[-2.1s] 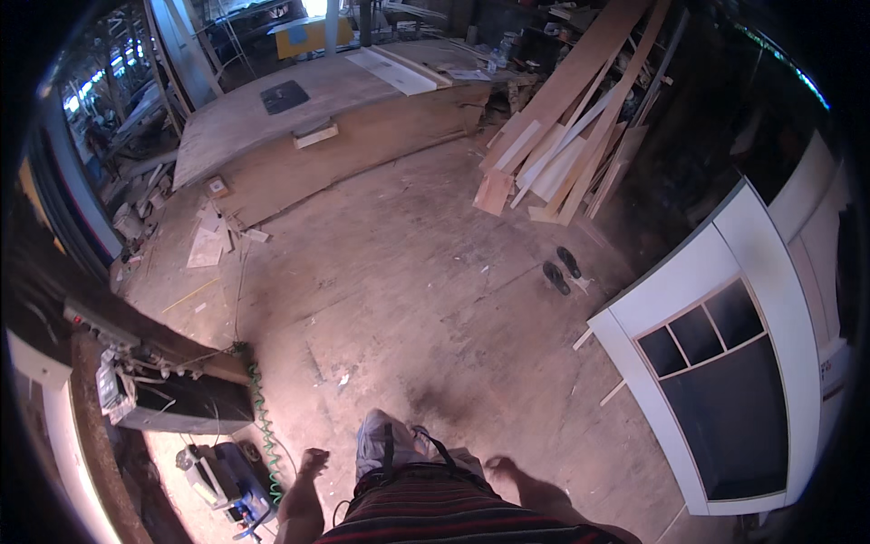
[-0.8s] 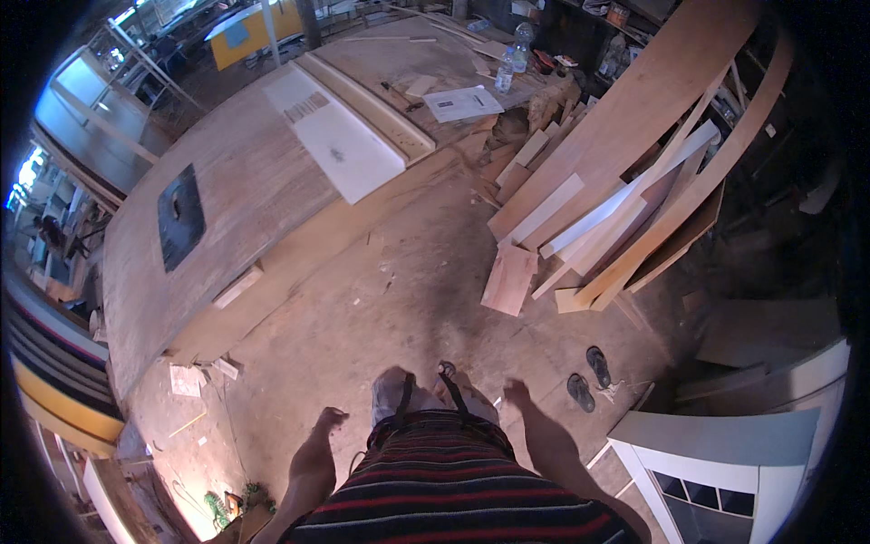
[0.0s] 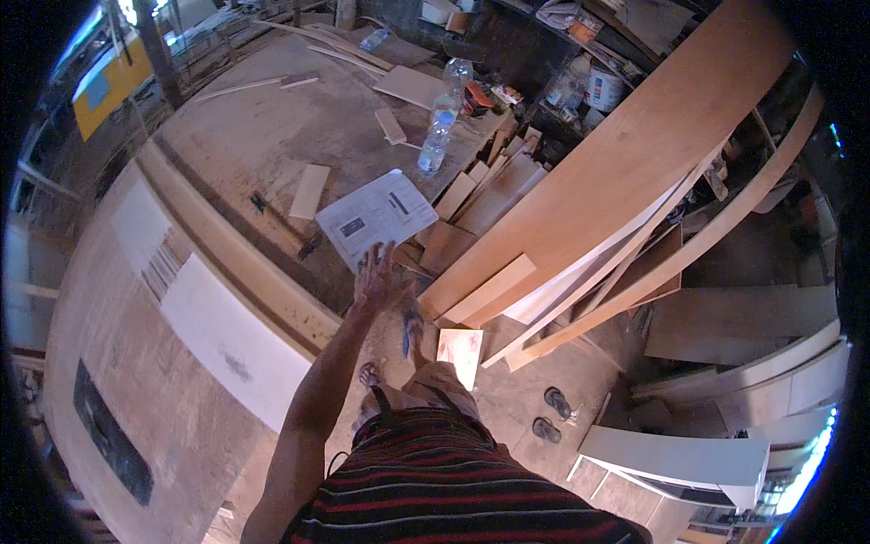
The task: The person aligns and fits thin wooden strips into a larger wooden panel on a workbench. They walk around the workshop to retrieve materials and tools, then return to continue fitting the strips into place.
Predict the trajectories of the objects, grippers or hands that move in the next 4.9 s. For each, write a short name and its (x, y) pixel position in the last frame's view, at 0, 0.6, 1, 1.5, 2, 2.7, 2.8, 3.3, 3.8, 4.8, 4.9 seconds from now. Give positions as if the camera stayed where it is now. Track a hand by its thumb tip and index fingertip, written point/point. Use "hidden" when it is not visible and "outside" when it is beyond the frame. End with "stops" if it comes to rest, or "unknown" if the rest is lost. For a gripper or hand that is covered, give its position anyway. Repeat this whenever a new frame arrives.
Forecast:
small white glue bottle: hidden hidden hidden hidden (589, 104) outside outside hidden hidden hidden hidden
left hand: (412, 281)/(390, 240) (406, 228)/(389, 203) (407, 241)/(387, 217) (404, 249)/(380, 232) (407, 242)/(384, 218) (413, 225)/(395, 204) (410, 220)/(394, 205) (395, 244)/(378, 232) (329, 309)/(308, 308) (451, 428)/(456, 420) (441, 427)/(445, 422)
right hand: (480, 447)/(481, 445) (530, 158)/(530, 163) (579, 124)/(585, 130) (580, 131)/(588, 137) (588, 102)/(597, 108) outside outside unknown

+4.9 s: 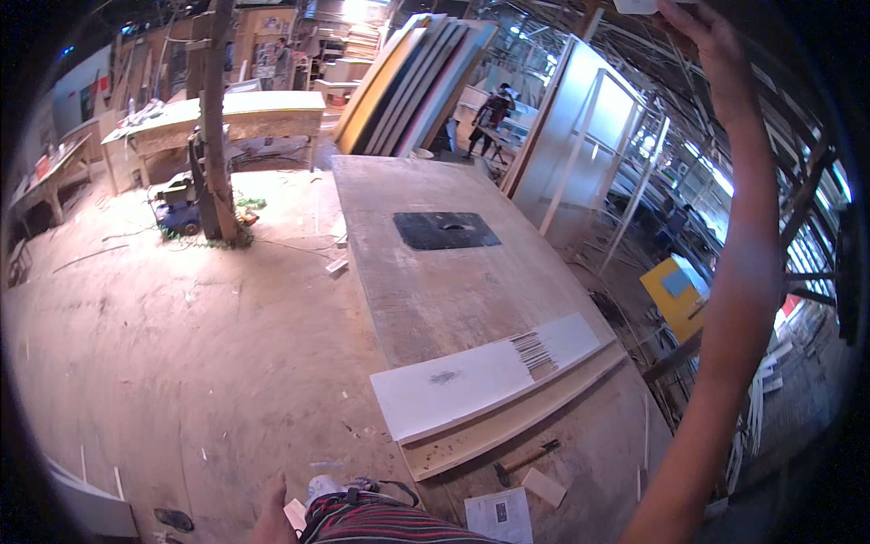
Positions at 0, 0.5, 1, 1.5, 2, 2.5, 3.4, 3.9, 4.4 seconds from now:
small white glue bottle: (635, 5) (462, 13) (376, 96) (400, 117) (403, 320) (409, 428) (332, 416) (281, 328) (292, 260)
left hand: (280, 471)/(279, 477) (293, 465)/(291, 473) (286, 473)/(286, 481) (288, 472)/(288, 480) (292, 473)/(293, 480) (308, 443)/(303, 444) (327, 409)/(326, 416) (278, 320)/(276, 329) (290, 258)/(290, 263)
right hand: (666, 0)/outside outside (377, 69)/(386, 66) (396, 94)/(408, 87) (429, 123)/(428, 114) (412, 418)/(416, 418) (334, 410)/(336, 409) (284, 323)/(285, 325) (293, 255)/(297, 259)

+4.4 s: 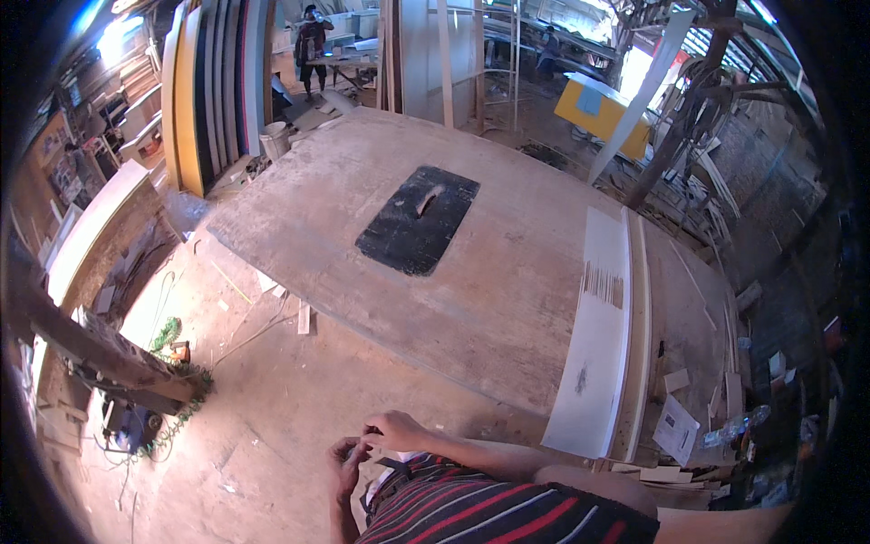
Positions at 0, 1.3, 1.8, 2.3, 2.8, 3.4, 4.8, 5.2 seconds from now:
small white glue bottle: (370, 443) (354, 401) (354, 391) (347, 381) (342, 380) (341, 381) (239, 334) (218, 321)
left hand: (365, 444)/(368, 446) (349, 401)/(350, 404) (354, 385)/(354, 392) (345, 377)/(346, 385) (340, 376)/(339, 388) (338, 377)/(336, 388) (241, 340)/(246, 341) (217, 330)/(223, 331)
right hand: (367, 440)/(370, 435) (358, 399)/(360, 398) (360, 383)/(363, 382) (350, 375)/(352, 373) (344, 381)/(343, 375) (339, 384)/(338, 377) (237, 329)/(243, 331) (215, 315)/(220, 322)

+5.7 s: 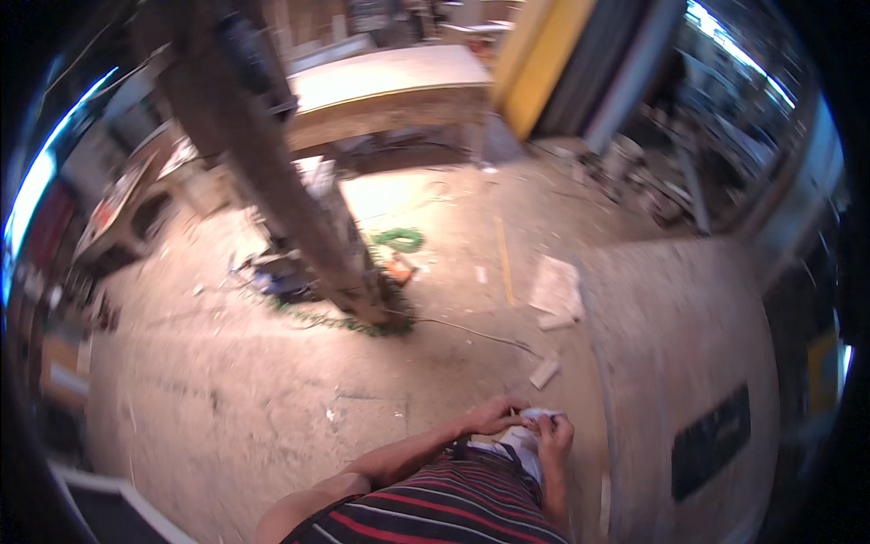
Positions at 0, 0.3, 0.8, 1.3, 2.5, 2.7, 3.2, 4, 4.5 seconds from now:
small white glue bottle: (537, 416) (516, 369) (516, 236) (558, 185) (624, 176) (678, 165) (702, 189) (744, 197) hidden
left hand: (526, 422)/(528, 416) (502, 389)/(502, 376) (411, 352)/(402, 364) (434, 272)/(425, 282) (535, 186)/(531, 188) (611, 166)/(610, 169) (646, 176)/(641, 175) (720, 197)/(717, 200) (680, 158)/(680, 158)
right hand: (539, 415)/(536, 418) (512, 369)/(516, 367) (510, 240)/(512, 239) (550, 184)/(553, 187) (623, 175)/(627, 179) (674, 162)/(677, 167) (707, 190)/(708, 194) (741, 194)/(741, 195) (700, 145)/(699, 147)

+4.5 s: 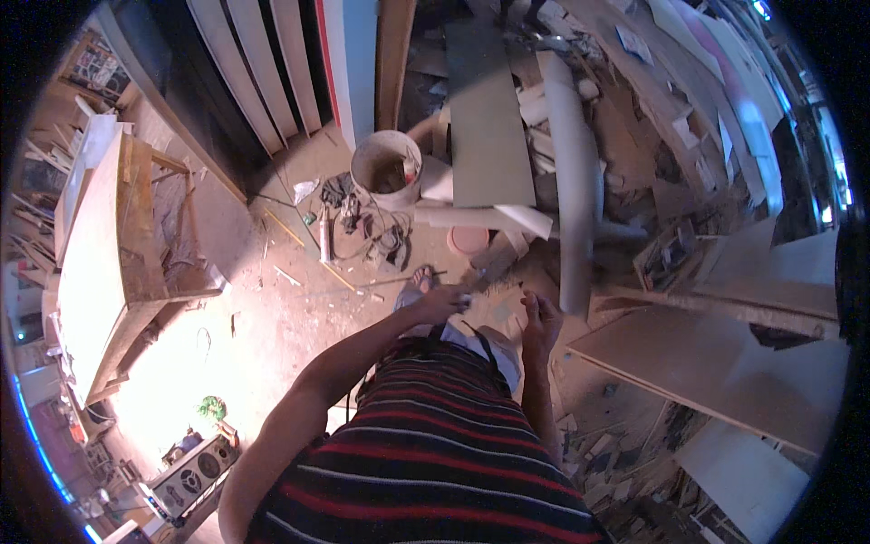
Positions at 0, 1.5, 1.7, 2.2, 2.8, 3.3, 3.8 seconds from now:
white glue bottle with red label: hidden outside outside hidden hidden (34, 275) (159, 425)
left hand: (462, 308)/(468, 298) (308, 207)/(318, 233) (315, 236)/(322, 263) (305, 249)/(315, 272) (301, 349)/(313, 349) (340, 394)/(346, 389) (264, 436)/(267, 433)
right hand: (528, 299)/(526, 296) outside outside unknown

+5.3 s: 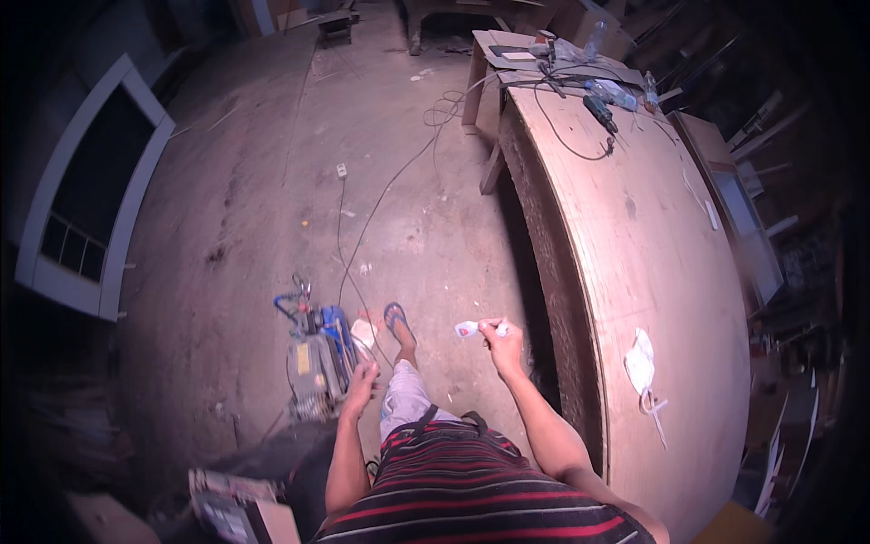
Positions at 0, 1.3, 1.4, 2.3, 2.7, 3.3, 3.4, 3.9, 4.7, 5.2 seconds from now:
small white glue bottle: (502, 328) (408, 38) (413, 37) (518, 4) (555, 16) (599, 28) (602, 25) (593, 18) outside outside
left hand: (375, 365)/(377, 367) (312, 125)/(311, 133) (319, 117)/(318, 125) (420, 38)/(417, 42) (506, 26)/(503, 30) (561, 22)/(560, 24) (560, 17)/(560, 18) outside outside outside
right hand: (483, 324)/(482, 327) (400, 35)/(401, 38) (406, 34)/(406, 37) (515, 1)/(517, 5) (552, 15)/(552, 18) (596, 25)/(596, 29) (599, 23)/(599, 25) (590, 16)/(590, 18) outside outside

